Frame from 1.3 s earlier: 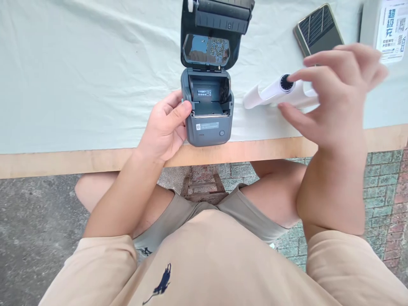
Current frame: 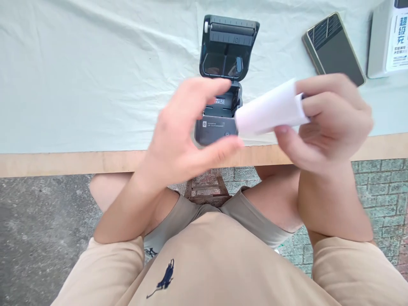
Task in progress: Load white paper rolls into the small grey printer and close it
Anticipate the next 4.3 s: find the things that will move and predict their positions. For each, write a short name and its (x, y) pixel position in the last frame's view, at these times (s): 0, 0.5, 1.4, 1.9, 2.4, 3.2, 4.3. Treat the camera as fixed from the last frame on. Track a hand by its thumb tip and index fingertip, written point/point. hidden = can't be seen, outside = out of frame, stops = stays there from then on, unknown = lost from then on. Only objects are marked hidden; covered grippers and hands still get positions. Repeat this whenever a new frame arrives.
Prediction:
thin white paper roll with wide black core: (271, 109) (240, 127) (249, 134) (273, 124) (253, 123) (223, 121) (220, 106)
left hand: (256, 80)/(242, 83) (231, 118)/(215, 89) (222, 125)/(197, 86) (260, 155)/(235, 107) (227, 124)/(209, 95) (243, 116)/(210, 118) (209, 124)/(194, 119)
right hand: (267, 126)/(283, 128) (246, 157)/(255, 146) (239, 166)/(250, 127) (272, 172)/(271, 111) (268, 148)/(250, 95) (245, 135)/(226, 97) (218, 107)/(226, 97)

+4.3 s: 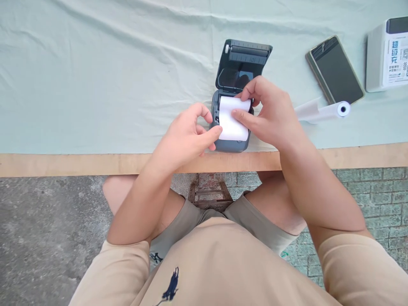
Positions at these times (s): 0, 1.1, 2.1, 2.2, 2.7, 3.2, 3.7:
small grey printer: (232, 116) (229, 113) (221, 121) (225, 119) (237, 115) (236, 110) (237, 119)
thin white paper roll with wide black core: (233, 114) (228, 116) (222, 147) (226, 147) (235, 145) (230, 143) (237, 124)
right hand: (230, 114)/(238, 106) (227, 139)/(250, 83) (231, 151)/(235, 88) (242, 139)/(235, 91) (245, 128)/(234, 110) (252, 128)/(231, 110) unknown

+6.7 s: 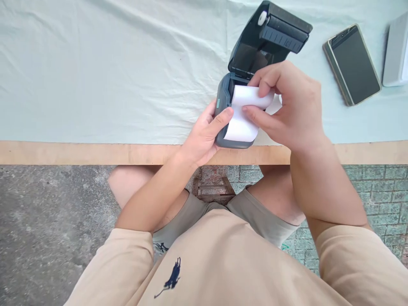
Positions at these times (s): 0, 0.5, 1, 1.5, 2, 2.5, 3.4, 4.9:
small grey printer: (237, 106) (239, 106) (242, 107) (239, 109) (238, 108) (247, 107) stops
thicker white paper roll with narrow core: (250, 102) (245, 110) (243, 110) (239, 136) (237, 135) (245, 111) (252, 106) (370, 62)
left hand: (234, 99)/(237, 101) (234, 101)/(236, 103) (245, 124)/(234, 104) (236, 120)/(232, 104) (210, 97)/(226, 99) (213, 93)/(229, 101) (242, 112)/(239, 100) (244, 105)/(242, 100)
right hand: (244, 108)/(264, 100) (238, 109)/(253, 106) (263, 111)/(255, 96) (234, 109)/(234, 78) (251, 98)/(243, 75) (330, 25)/(325, 84) (271, 109)/(256, 92) (342, 78)/(364, 65)

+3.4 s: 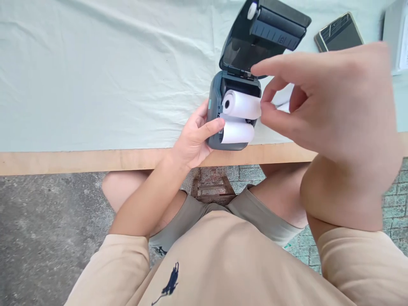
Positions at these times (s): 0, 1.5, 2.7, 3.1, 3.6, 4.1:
thin white paper roll with wide black core: (282, 102) (282, 102) (345, 147) (247, 96) (233, 106) (231, 109)
thicker white paper roll with narrow core: (242, 105) (365, 52) (339, 86) stops
left hand: (228, 112)/(228, 100) (229, 105)/(230, 100) (229, 107)/(231, 98) (229, 105)/(230, 98) (223, 102)/(226, 100) (230, 127)/(222, 104)
right hand: (260, 107)/(244, 90) (334, 71)/(358, 56) (325, 138)/(326, 104) (250, 108)/(237, 84) (233, 107)/(236, 111) unknown

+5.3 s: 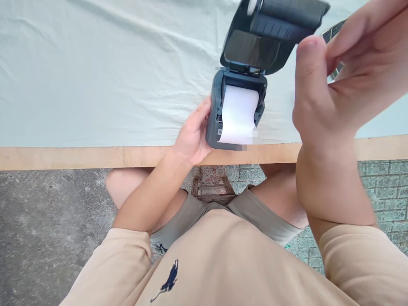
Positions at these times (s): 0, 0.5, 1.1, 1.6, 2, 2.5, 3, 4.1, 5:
thin white paper roll with wide black core: (239, 109) (241, 111) (280, 123) stops
thicker white paper roll with narrow core: (339, 87) (339, 87) (339, 87) (332, 89) (264, 152) (232, 110) (232, 110) (229, 138) (233, 111)
left hand: (208, 97)/(226, 97) (227, 102)/(232, 98) (220, 100)/(231, 101) (223, 100)/(230, 99) (226, 99)/(230, 100) (223, 100)/(228, 99) (233, 124)/(226, 102) (214, 90)/(233, 98) (213, 95)/(229, 102)
right hand: (290, 45)/(293, 62) (241, 112)/(245, 106) (271, 128)/(281, 117) (315, 94)/(346, 77) (262, 158)/(273, 126) (238, 111)/(238, 94) (301, 45)/(295, 20) (231, 123)/(239, 74) (265, 63)/(265, 28)

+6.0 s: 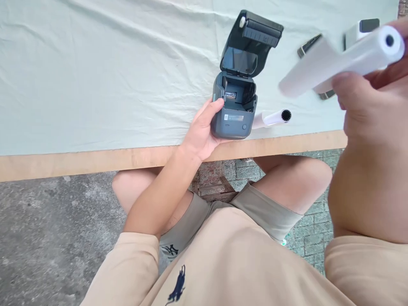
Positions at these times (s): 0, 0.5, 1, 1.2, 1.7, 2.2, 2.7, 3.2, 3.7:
small grey printer: (234, 102) (238, 102) (236, 103) (237, 103) (235, 104) (239, 105) (241, 107) (240, 106) (238, 104)
thin white paper roll with wide black core: (274, 118) (274, 118) (277, 139) (252, 110) (240, 102) (241, 106) (240, 127) (237, 129) (240, 104)
thicker white paper roll with narrow core: (276, 106) (322, 103) stops
left hand: (224, 99)/(231, 99) (226, 99)/(235, 98) (228, 98)/(235, 100) (231, 100)/(234, 102) (226, 96)/(232, 100) (241, 116)/(233, 102) (229, 94)/(236, 100) (219, 92)/(231, 99) (230, 93)/(234, 97)

